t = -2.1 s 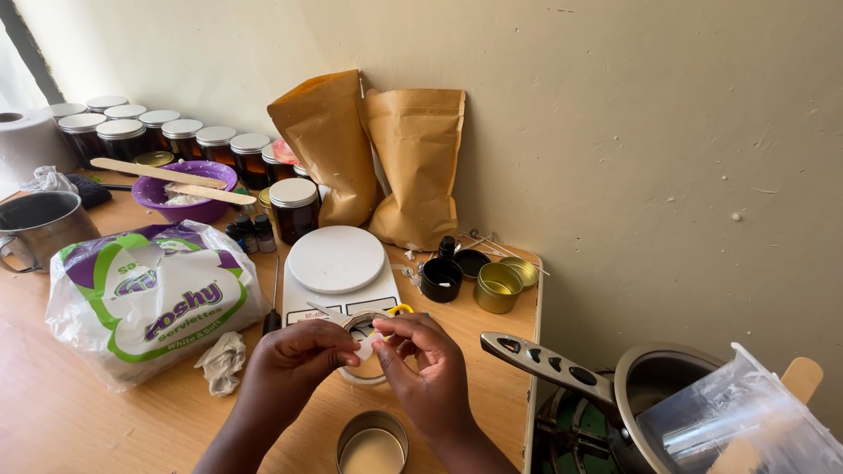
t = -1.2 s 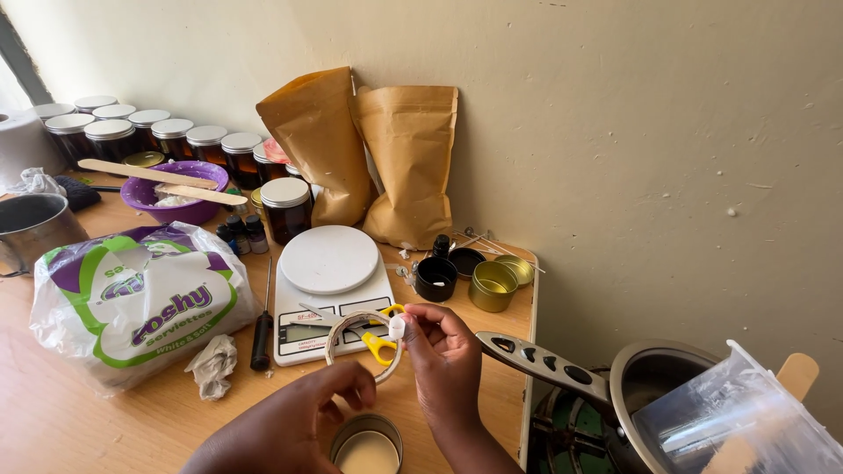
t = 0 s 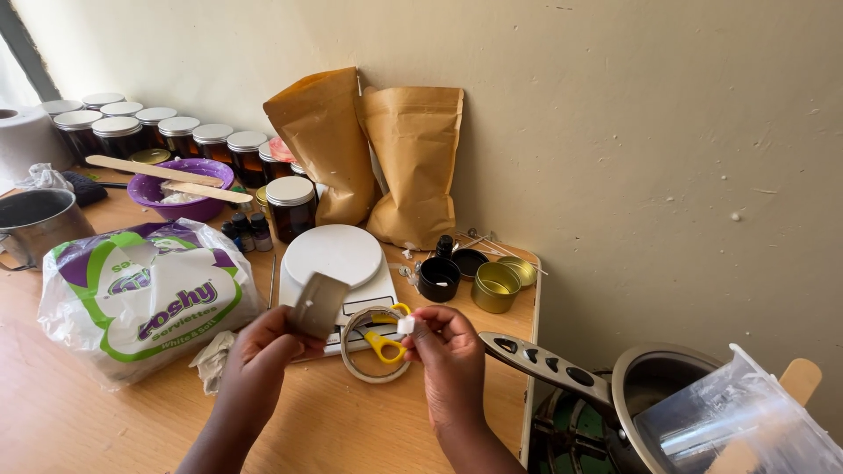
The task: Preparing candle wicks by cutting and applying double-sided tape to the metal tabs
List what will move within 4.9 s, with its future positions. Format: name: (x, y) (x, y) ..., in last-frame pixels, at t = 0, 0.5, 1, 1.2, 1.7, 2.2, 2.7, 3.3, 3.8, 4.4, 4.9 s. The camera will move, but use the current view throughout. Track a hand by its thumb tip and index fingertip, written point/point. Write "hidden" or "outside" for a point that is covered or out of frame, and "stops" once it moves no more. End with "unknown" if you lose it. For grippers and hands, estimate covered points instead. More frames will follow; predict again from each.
round bronze metal tin: (317, 305) (287, 290) (218, 281) (211, 283) (215, 281) (297, 283) (340, 298) (296, 294) (241, 285) (237, 280) (254, 280)
small white tape piece: (406, 325) (332, 458) (330, 447) stops
crumpled white tissue: (211, 359) (211, 359) (211, 359) (211, 359) (223, 354) (339, 308) (345, 317) (380, 303) (310, 408) (266, 400) (250, 365)
left hand: (295, 348)/(315, 338) (269, 328)/(286, 318) (203, 320)/(216, 309) (193, 324)/(219, 324) (200, 326)/(204, 306) (276, 311)/(278, 298) (312, 329)/(330, 324) (277, 322)/(272, 320) (249, 310)/(244, 310) (245, 310)/(242, 310) (255, 315)/(252, 308)
right hand: (413, 320)/(416, 314) (326, 426)/(311, 404) (345, 362)/(327, 360) (280, 356)/(257, 355) (241, 372)/(240, 366) (347, 336)/(353, 332) (331, 333)/(317, 318) (379, 300)/(375, 286) (342, 406)/(313, 402) (289, 384)/(285, 393) (337, 441)/(324, 427)

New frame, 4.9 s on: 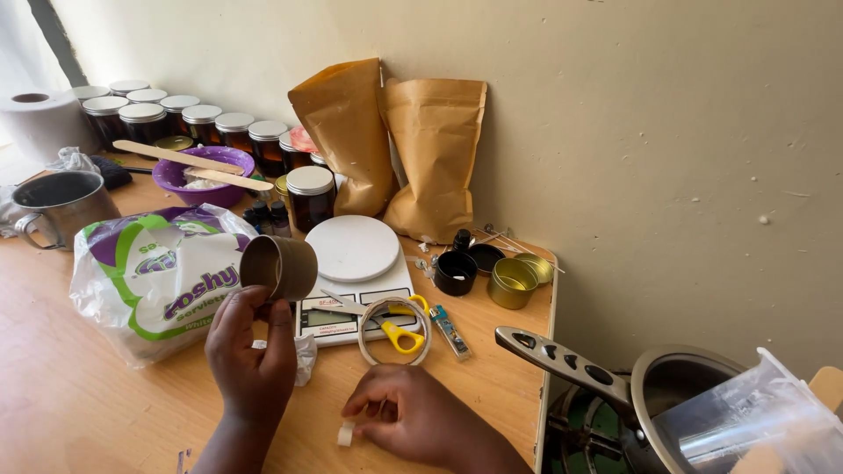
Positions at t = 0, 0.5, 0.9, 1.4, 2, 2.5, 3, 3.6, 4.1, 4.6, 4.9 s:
round bronze metal tin: (278, 269) (312, 279) (309, 279) (309, 279) (306, 280) (315, 290) stops
small white tape piece: (345, 433) (345, 436) (347, 436) (349, 412) (426, 276) hidden hidden (456, 312) stops
left hand: (277, 303)/(274, 296) (306, 311)/(304, 309) (304, 310)/(301, 308) (303, 310)/(300, 308) (301, 312)/(299, 308) (306, 314)/(303, 321) stops
right hand: (355, 432)/(342, 417) (346, 429)/(344, 406) (359, 437)/(347, 423) (349, 397)/(350, 398) (416, 275)/(420, 281) (433, 284)/(429, 268) (425, 288)/(421, 281) (348, 447)/(353, 441) unknown

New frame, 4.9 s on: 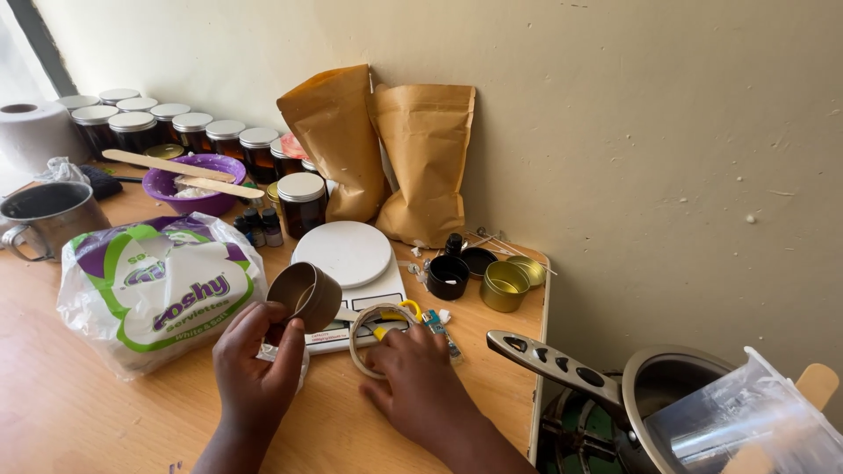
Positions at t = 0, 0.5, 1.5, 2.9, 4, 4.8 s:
round bronze metal tin: (304, 296) (379, 399) (387, 426) stops
roll of double-sided tape: (385, 338) (408, 277) (389, 271) (375, 295) (374, 292) (341, 312)
left hand: (294, 320)/(293, 328) (355, 388)/(333, 397) (343, 330)/(340, 329) (321, 319)/(317, 324) (337, 319)/(335, 337) (347, 346)/(358, 329)
right hand: (363, 386)/(371, 368) (426, 298)/(415, 283) (403, 307)/(396, 298) (395, 312)/(392, 305) (375, 348)/(387, 330) (382, 351)/(375, 336)

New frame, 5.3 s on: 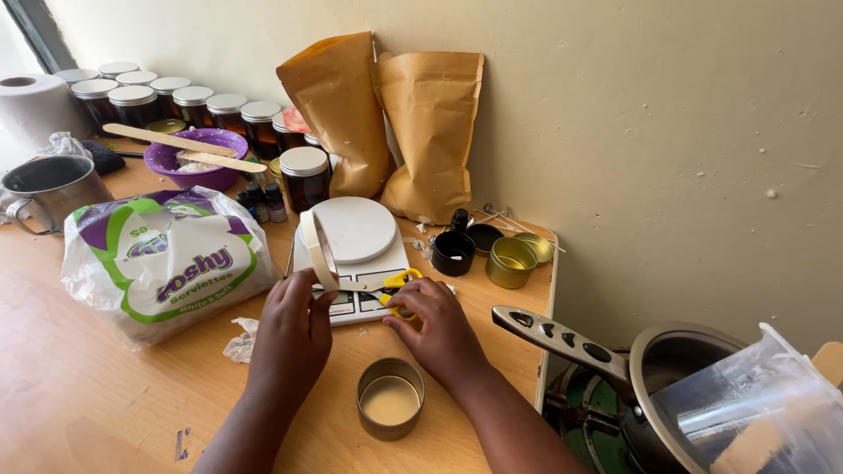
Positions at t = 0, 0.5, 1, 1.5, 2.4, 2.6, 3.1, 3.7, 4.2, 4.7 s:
roll of double-sided tape: (319, 250) (373, 275) (370, 286) (354, 289) (362, 285) (358, 291) (342, 288) (354, 309) (351, 329) (343, 317)
left hand: (324, 298)/(325, 288) (338, 309)/(362, 294) (370, 318)/(373, 290) (381, 320)/(379, 307) (348, 323)/(362, 308) (333, 326)/(353, 313) (307, 322)/(328, 311) (382, 335)/(372, 270) (375, 332)/(381, 300) (370, 324)/(357, 304)
right hand: (384, 321)/(387, 307) (395, 297)/(397, 277) (383, 308)/(386, 274) (387, 307)/(386, 307) (417, 299)/(422, 301) (433, 287)/(436, 290) (445, 277)/(446, 283) (412, 290)/(412, 290) (393, 309)/(393, 308) (415, 292)/(415, 294)

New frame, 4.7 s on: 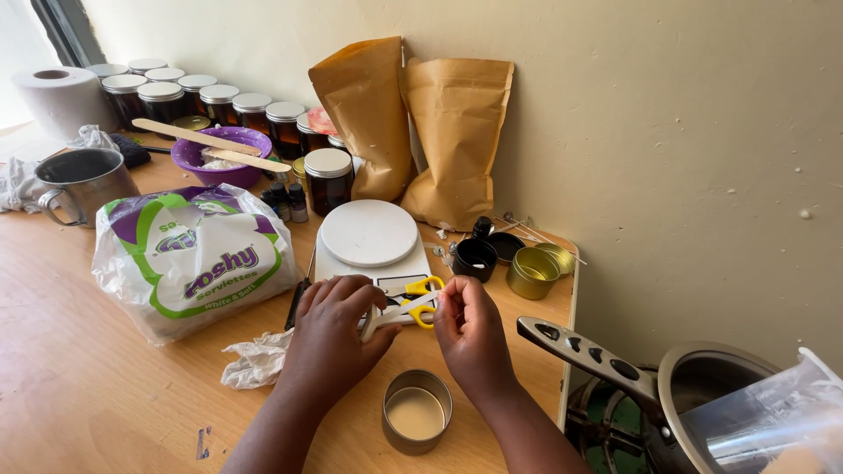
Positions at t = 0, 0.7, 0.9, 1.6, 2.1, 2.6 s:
roll of double-sided tape: (367, 320) (359, 317) (359, 314) (377, 323) (374, 338) (333, 327)
left hand: (394, 329)/(382, 308) (377, 334)/(369, 299) (380, 328)/(372, 299) (406, 336)/(391, 312) (403, 331)/(399, 333) (349, 286)/(358, 295)
right hand: (442, 299)/(441, 300) (445, 300)/(445, 301) (444, 300)/(443, 300) (428, 310)/(426, 311) (425, 313)/(426, 309) (428, 309)/(429, 291)

